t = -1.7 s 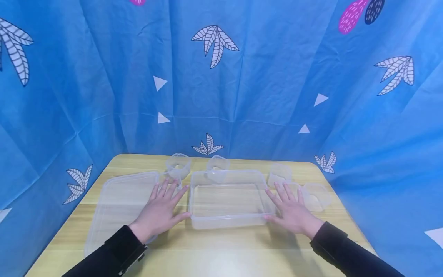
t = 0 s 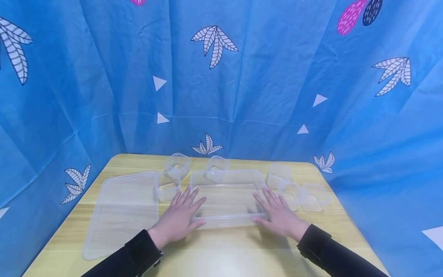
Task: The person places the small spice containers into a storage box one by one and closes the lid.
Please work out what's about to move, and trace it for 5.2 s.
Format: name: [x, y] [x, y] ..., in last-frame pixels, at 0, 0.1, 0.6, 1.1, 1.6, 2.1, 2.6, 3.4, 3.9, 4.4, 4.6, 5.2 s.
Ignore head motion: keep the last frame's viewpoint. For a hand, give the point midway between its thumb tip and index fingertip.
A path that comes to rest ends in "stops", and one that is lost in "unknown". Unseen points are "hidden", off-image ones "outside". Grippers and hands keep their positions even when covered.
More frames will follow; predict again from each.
left hand: [200, 209] [201, 210] [202, 215] [200, 217] [200, 217] [198, 218] [197, 220] [188, 200] [178, 191] [171, 188] stops

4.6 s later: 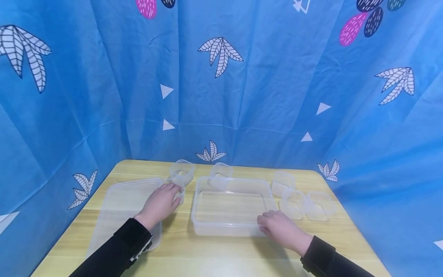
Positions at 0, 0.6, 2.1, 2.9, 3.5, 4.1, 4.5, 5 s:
small clear plastic container: [174, 192] [175, 192] [184, 184] [197, 178] [205, 180] [208, 186] [208, 192] [207, 195]
left hand: [176, 195] [174, 196] [181, 185] [194, 183] [202, 186] [205, 191] [205, 196] [206, 199]

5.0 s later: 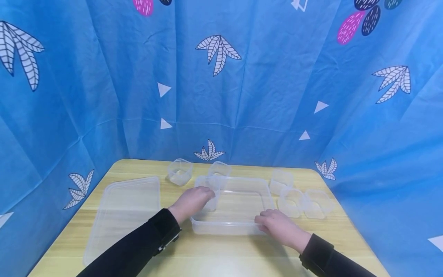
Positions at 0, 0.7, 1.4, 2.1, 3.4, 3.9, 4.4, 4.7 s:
left hand: [204, 199] [206, 200] [206, 198] [206, 197] [198, 181] [186, 173] [177, 172] [176, 175]

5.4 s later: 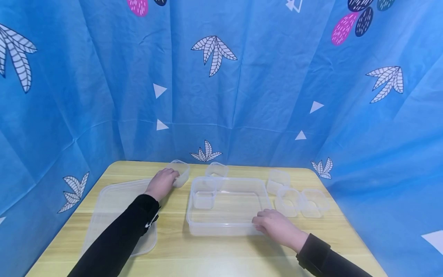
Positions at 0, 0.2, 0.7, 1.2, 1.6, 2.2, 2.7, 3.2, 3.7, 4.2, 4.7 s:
small clear plastic container: [178, 174] [178, 174] [177, 176] [175, 175] [175, 173] [177, 169] [183, 164] [193, 167] [201, 170] [212, 175] [222, 177]
left hand: [169, 179] [169, 179] [171, 179] [170, 178] [170, 177] [173, 174] [178, 169] [188, 174] [195, 179] [206, 183] [215, 186]

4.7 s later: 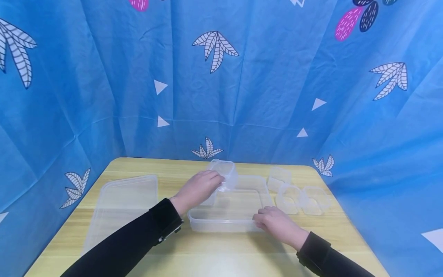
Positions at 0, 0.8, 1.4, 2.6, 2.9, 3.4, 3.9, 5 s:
small clear plastic container: [223, 175] [231, 179] [233, 189] [229, 199] [227, 199] [227, 197] [227, 196] [227, 192]
left hand: [216, 184] [227, 186] [230, 194] [229, 202] [228, 199] [226, 198] [225, 198] [226, 194]

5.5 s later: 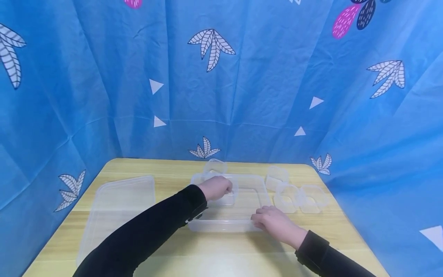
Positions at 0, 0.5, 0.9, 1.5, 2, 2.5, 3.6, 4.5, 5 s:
small clear plastic container: [215, 168] [215, 168] [215, 168] [217, 170] [216, 170] [218, 172] [214, 171] [206, 162] [202, 159]
left hand: [219, 189] [214, 183] [209, 168] [207, 167] [208, 168] [206, 171] [205, 168] [199, 160] [194, 160]

